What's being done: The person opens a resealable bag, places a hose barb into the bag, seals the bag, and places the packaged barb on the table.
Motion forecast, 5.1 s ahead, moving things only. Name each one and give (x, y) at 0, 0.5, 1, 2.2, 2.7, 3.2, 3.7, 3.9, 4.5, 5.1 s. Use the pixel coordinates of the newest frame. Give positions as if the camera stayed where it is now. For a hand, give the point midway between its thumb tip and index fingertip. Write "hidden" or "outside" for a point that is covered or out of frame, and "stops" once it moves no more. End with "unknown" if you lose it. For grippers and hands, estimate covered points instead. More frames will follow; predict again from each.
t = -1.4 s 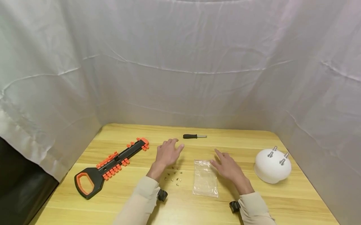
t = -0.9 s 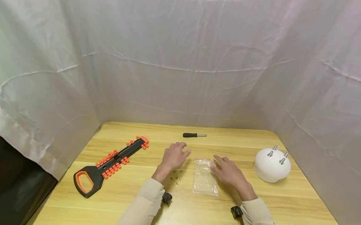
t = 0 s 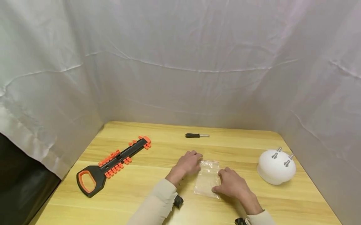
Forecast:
clear resealable plastic bag: (208, 179) (209, 178) (210, 180) (208, 174) (205, 173) (203, 173) (206, 171) (206, 172) (207, 173) (211, 174)
left hand: (202, 161) (202, 165) (203, 160) (196, 166) (198, 168) (199, 167) (207, 161) (205, 162) (204, 164) (209, 165)
right hand: (216, 183) (217, 179) (221, 173) (224, 171) (213, 164) (212, 160) (209, 166) stops

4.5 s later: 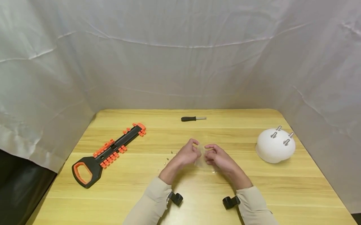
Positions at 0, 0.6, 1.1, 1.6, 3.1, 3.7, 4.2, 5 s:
left hand: (201, 149) (206, 150) (206, 153) (207, 154) (198, 154) (198, 155) (200, 155) (200, 151)
right hand: (207, 151) (206, 152) (206, 152) (207, 151) (208, 154) (211, 157) (208, 154) (206, 154)

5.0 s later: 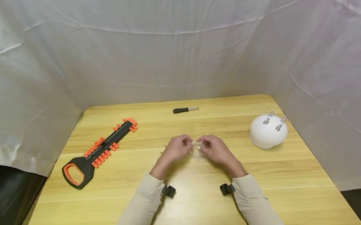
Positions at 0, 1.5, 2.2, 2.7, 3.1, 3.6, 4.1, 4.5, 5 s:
small metal hose barb: (161, 153) (161, 153) (161, 153) (161, 153) (162, 151) (170, 143) (182, 142) (190, 145) (193, 147)
left hand: (193, 144) (176, 137) (166, 144) (167, 147) (167, 147) (173, 141) (184, 141) (192, 145) (194, 147)

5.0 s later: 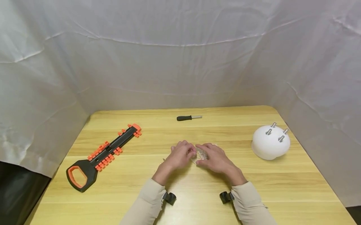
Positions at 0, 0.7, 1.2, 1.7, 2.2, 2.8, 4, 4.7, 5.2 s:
small metal hose barb: (170, 157) (170, 157) (170, 157) (170, 157) (171, 154) (174, 150) (192, 150) (195, 153) hidden
left hand: (197, 153) (180, 145) (175, 150) (175, 154) (175, 153) (176, 150) (195, 152) (196, 153) (181, 152)

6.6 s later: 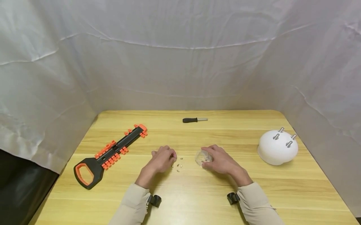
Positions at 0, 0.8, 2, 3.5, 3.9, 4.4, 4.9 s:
small metal hose barb: (174, 158) (192, 154) (198, 155) hidden hidden hidden hidden
small metal hose barb: hidden hidden hidden (168, 161) (168, 160) (176, 154) (192, 155)
left hand: (177, 159) (194, 156) (199, 155) (170, 161) (171, 160) (178, 155) (194, 155)

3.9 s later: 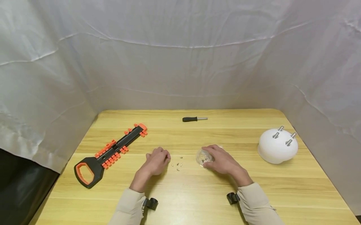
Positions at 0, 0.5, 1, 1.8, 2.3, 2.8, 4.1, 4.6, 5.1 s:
small metal hose barb: (168, 159) (176, 153) (191, 154) (203, 156) hidden hidden hidden hidden hidden
small metal hose barb: (181, 157) (181, 157) (181, 157) (181, 157) (181, 157) (181, 157) (181, 157) (190, 154) (200, 154)
left hand: (170, 160) (178, 154) (194, 154) (205, 157) (191, 151) (184, 154) (182, 157) (192, 155) (201, 156)

